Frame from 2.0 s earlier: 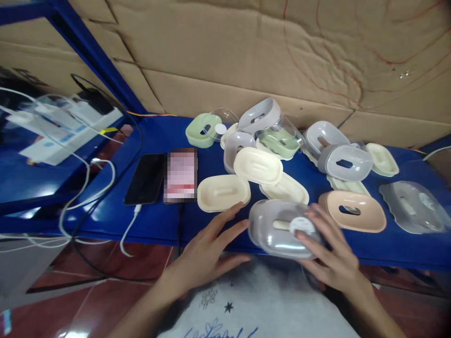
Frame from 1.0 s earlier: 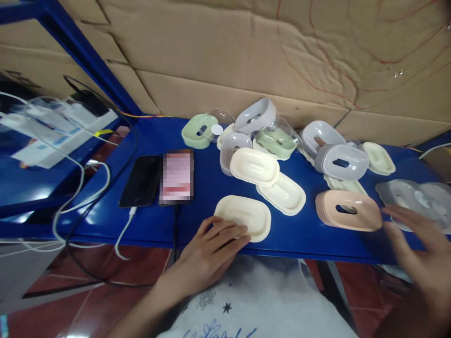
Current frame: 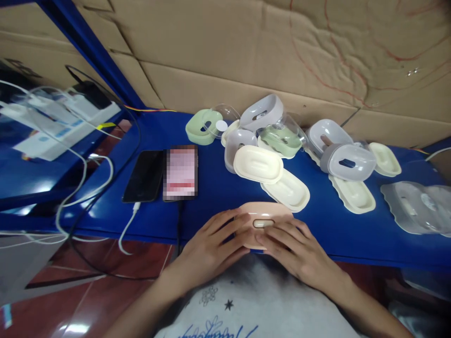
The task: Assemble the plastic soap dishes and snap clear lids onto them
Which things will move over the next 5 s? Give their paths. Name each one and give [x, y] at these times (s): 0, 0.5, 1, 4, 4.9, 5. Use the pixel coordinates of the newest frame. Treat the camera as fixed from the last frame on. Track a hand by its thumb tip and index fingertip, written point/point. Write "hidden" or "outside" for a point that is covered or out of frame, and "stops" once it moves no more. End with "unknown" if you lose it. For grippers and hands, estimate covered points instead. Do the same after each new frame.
peach soap dish insert: [264, 224] [266, 224] [263, 224] [425, 161] [432, 164] [432, 164]
clear plastic lid: [285, 132] [285, 132] [316, 123] [428, 156] [435, 160] [435, 160]
cream soap dish base: [258, 163] [258, 163] [258, 163] [258, 163] [254, 215] [253, 204]
left hand: [246, 247]/[254, 233] [245, 244]/[254, 233] [244, 246]/[253, 231] [243, 241]/[251, 226] [239, 180]/[244, 161] [247, 172]/[242, 156]
right hand: [271, 248]/[257, 238] [305, 155]/[309, 135] [334, 119]/[340, 110] [383, 161]/[380, 149] [273, 239]/[262, 235] [276, 219]/[262, 216]

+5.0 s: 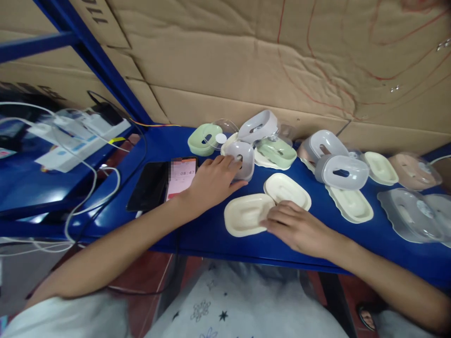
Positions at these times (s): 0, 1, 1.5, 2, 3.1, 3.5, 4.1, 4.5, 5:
cream soap dish base: [249, 214] [262, 204] [255, 207] [410, 173] stops
gray soap dish insert: [240, 160] [262, 190] [255, 196] [256, 196] [254, 196] [256, 195] [257, 197] [344, 160] [450, 163]
clear plastic lid: [224, 134] [224, 134] [222, 134] [239, 167] [253, 193] [255, 192] [257, 194] [347, 154] outside
left hand: [244, 182]/[239, 167] [249, 207]/[256, 198] [224, 159]/[229, 144] [233, 157]/[228, 160] [246, 217]/[253, 189] [249, 218]/[266, 180] [248, 217]/[267, 185] [255, 209]/[264, 169] [252, 206]/[259, 198]
right hand: [272, 229]/[258, 225] [274, 209]/[269, 199] [272, 216]/[259, 203] [276, 209]/[286, 190] [270, 212]/[259, 194] [271, 212]/[261, 192] [271, 216]/[262, 194] [340, 190]/[380, 159] [433, 170]/outside

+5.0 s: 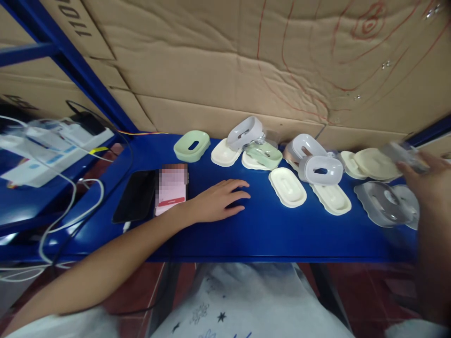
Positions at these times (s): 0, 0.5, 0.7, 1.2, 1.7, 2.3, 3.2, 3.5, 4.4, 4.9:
gray soap dish insert: [407, 158] [385, 148] [279, 184] [247, 178] [251, 189] [248, 181] [260, 186] [255, 198] [254, 197] [253, 193]
clear plastic lid: [408, 154] [386, 144] [279, 179] [247, 174] [250, 183] [246, 174] [235, 172] [229, 176] [240, 182] [252, 189]
cream soap dish base: [288, 187] [288, 187] [286, 186] [284, 184] [254, 203] [254, 203] [254, 203] [254, 203] [253, 211] hidden
left hand: [243, 206]/[250, 199] [245, 207]/[256, 185] [248, 226]/[258, 176] [243, 196]/[246, 166] [251, 210]/[252, 177] [241, 178]/[245, 166] [233, 181]/[243, 171] [246, 223]/[251, 208] [245, 198]/[246, 179] [246, 208]/[255, 182]
right hand: [396, 164]/[417, 153] [373, 164]/[400, 142] [296, 205]/[295, 179] [276, 195]/[279, 182] [275, 204]/[281, 189] [267, 198]/[269, 172] [276, 196]/[268, 188] [268, 216]/[259, 203] [264, 212]/[270, 179] [264, 209]/[262, 181]

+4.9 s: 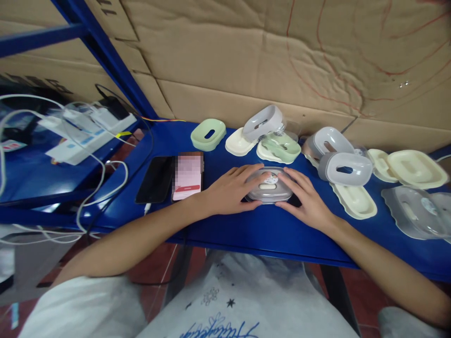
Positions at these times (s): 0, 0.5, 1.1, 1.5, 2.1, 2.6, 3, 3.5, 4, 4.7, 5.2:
gray soap dish insert: [268, 187] [268, 183] [269, 184] [268, 181] [248, 160] stops
clear plastic lid: [268, 182] [268, 179] [269, 180] [268, 177] [248, 157] stops
cream soap dish base: [240, 143] [240, 143] [240, 143] [241, 142] [242, 151] [274, 200] [271, 200] [272, 200] [272, 201] [272, 215] [275, 210]
gray soap dish insert: [346, 169] [346, 169] [346, 169] [346, 169] [346, 169] [346, 169] [345, 169] [345, 166] [304, 178] [276, 198] [275, 195]
left hand: [260, 201]/[271, 176] [259, 200]/[271, 173] [237, 160]/[242, 144] [229, 156]/[234, 145] [241, 159]/[236, 157] [256, 211]/[261, 212] [255, 217]/[255, 208] [258, 220]/[264, 202] [257, 217]/[269, 194] [257, 214]/[265, 199] [257, 208]/[264, 196]
right hand: [278, 204]/[279, 175] [282, 199]/[278, 175] [277, 204]/[279, 180] [282, 199]/[282, 193] [283, 198]/[278, 180] [281, 213]/[275, 200] [332, 184]/[339, 176] [330, 182]/[329, 171] [313, 196]/[306, 181] [279, 220]/[270, 198] [282, 216]/[271, 204]

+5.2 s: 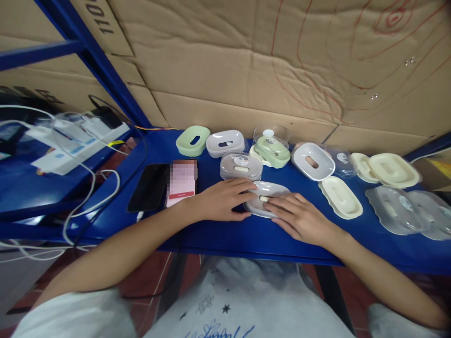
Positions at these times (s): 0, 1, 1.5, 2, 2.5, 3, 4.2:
gray soap dish insert: [268, 199] [268, 199] [268, 198] [268, 199] [266, 196] [266, 195] [241, 193]
clear plastic lid: [271, 146] [271, 146] [273, 147] [268, 193] [266, 192] [266, 191] [242, 189]
left hand: [250, 212]/[257, 200] [228, 160]/[234, 153] [248, 193]/[255, 186] [253, 209]/[257, 190] [251, 206]/[259, 193] [253, 206]/[260, 191] [201, 154]/[197, 144]
right hand: [274, 219]/[263, 207] [300, 173]/[299, 156] [286, 150]/[282, 141] [280, 209]/[271, 190] [276, 214]/[273, 189] [275, 213]/[269, 188] [269, 223]/[259, 196]

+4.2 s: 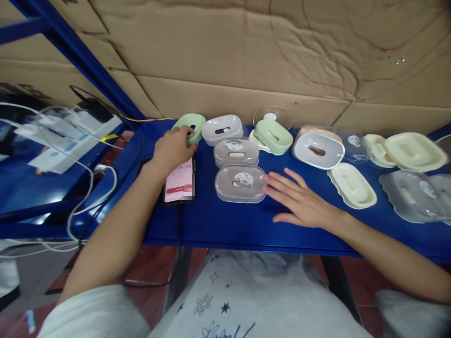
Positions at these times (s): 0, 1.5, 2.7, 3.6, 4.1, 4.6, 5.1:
gray soap dish insert: [241, 185] [225, 177] stops
clear plastic lid: [241, 181] [225, 174] stops
green soap dish insert: [189, 129] [286, 218] [282, 188] [278, 189] [278, 208] [278, 204] [278, 196]
cream soap dish base: [352, 185] [323, 187] [285, 208] [279, 205] hidden hidden hidden
clear plastic lid: [273, 117] [273, 117] [273, 117] [273, 117] [275, 117] [283, 179] [278, 191]
left hand: [198, 144]/[193, 134] [266, 234]/[272, 229] [258, 201]/[269, 197] [261, 204]/[266, 202] [262, 222]/[258, 217] [261, 212]/[257, 213] [258, 204]/[261, 206]
right hand: [272, 215]/[260, 188] [316, 195]/[313, 192] [295, 208]/[281, 185] [293, 188]/[277, 176] [280, 117]/[284, 112] [308, 185]/[294, 173] [286, 216]/[276, 199]

